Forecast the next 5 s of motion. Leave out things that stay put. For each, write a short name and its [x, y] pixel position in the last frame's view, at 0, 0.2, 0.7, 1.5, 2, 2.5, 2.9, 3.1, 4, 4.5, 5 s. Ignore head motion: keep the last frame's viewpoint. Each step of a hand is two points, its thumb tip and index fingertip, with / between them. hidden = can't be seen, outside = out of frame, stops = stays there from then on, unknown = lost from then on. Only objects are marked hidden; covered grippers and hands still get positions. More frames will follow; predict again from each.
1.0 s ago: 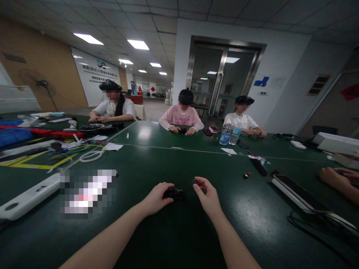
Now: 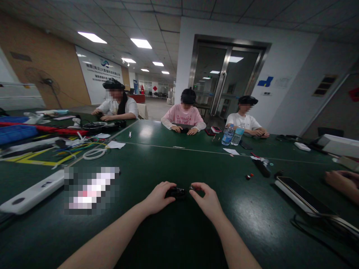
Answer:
black battery cover: [193, 188] [187, 194] [184, 196] [186, 194] [186, 195] [186, 195] [186, 197] [185, 197] [188, 193] [194, 185] [205, 178]
right hand: [192, 191]/[191, 185] [185, 197]/[182, 190] [180, 199]/[177, 192] [182, 196]/[179, 188] [183, 199]/[181, 188] [182, 199]/[180, 189] [181, 201]/[179, 192] [181, 202]/[179, 193] [184, 195]/[183, 190] [192, 187]/[191, 182] [203, 181]/[204, 174]

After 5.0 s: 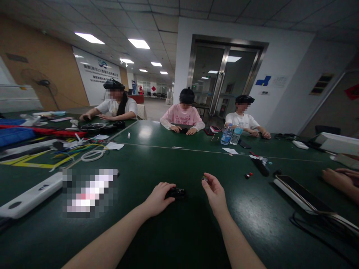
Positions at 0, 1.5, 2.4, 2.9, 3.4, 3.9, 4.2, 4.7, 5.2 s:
black battery cover: [204, 178] [187, 196] [187, 193] [187, 193] [187, 193] [186, 194] [185, 194] [185, 194] [193, 187]
left hand: [173, 199]/[176, 186] [173, 199]/[177, 187] [173, 198]/[174, 177] [174, 197]/[176, 183] stops
right hand: [203, 181]/[203, 174] [184, 201]/[179, 189] [183, 197]/[181, 185] [183, 197]/[180, 187] [183, 197]/[179, 189] [181, 199]/[179, 190] [181, 199]/[178, 193] [181, 198]/[179, 192] [191, 189]/[191, 184]

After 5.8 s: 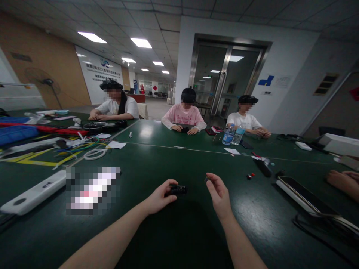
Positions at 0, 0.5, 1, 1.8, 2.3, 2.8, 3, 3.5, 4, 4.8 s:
black battery cover: [208, 179] [204, 182] [189, 192] [186, 195] [186, 190] stops
right hand: [207, 181]/[207, 175] [201, 185]/[201, 177] [186, 196]/[184, 190] [182, 201]/[179, 191] [185, 197]/[183, 184] stops

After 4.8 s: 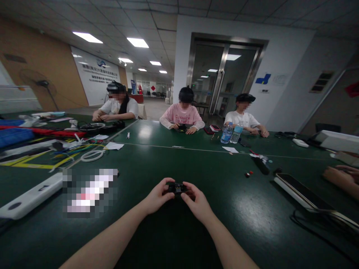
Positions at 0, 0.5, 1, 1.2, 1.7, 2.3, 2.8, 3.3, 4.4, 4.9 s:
black battery cover: [185, 189] [184, 194] [186, 191] [188, 189] [199, 182] [209, 176] [204, 178] [190, 189] [184, 193] [187, 193]
right hand: [183, 195]/[182, 183] [179, 199]/[177, 191] [182, 195]/[180, 189] [186, 192]/[185, 186] [196, 185]/[196, 179] [207, 179]/[208, 174] [203, 181]/[203, 175] [187, 193]/[185, 187] [181, 198]/[178, 191] [182, 198]/[181, 184]

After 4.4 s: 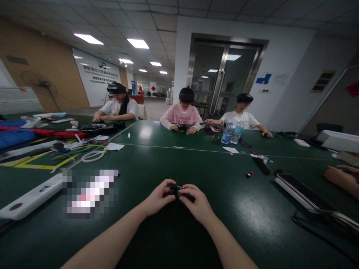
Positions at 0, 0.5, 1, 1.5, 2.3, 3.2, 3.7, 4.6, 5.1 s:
right hand: [182, 199]/[178, 192] [183, 198]/[182, 185] [183, 198]/[182, 185] [183, 198]/[182, 185] [184, 198]/[182, 186] [183, 198]/[182, 186] [184, 197]/[182, 186] [183, 197]/[181, 187] [182, 199]/[180, 192]

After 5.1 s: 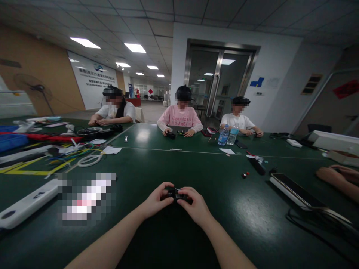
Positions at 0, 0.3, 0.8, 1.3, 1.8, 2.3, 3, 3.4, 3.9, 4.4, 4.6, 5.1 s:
black battery cover: [183, 197] [182, 197] [182, 197] [182, 198] [182, 196] [191, 188] [207, 178] [206, 180] [201, 182] [186, 192] [182, 195] [183, 196]
right hand: [179, 201]/[177, 194] [179, 202]/[177, 194] [178, 203]/[176, 196] [178, 204]/[176, 196] [178, 203]/[176, 196] [189, 191]/[189, 187] [205, 180]/[206, 176] [202, 182]/[204, 177] [198, 186]/[198, 180] [183, 196]/[182, 191] [178, 201]/[176, 195] [177, 202]/[175, 191]

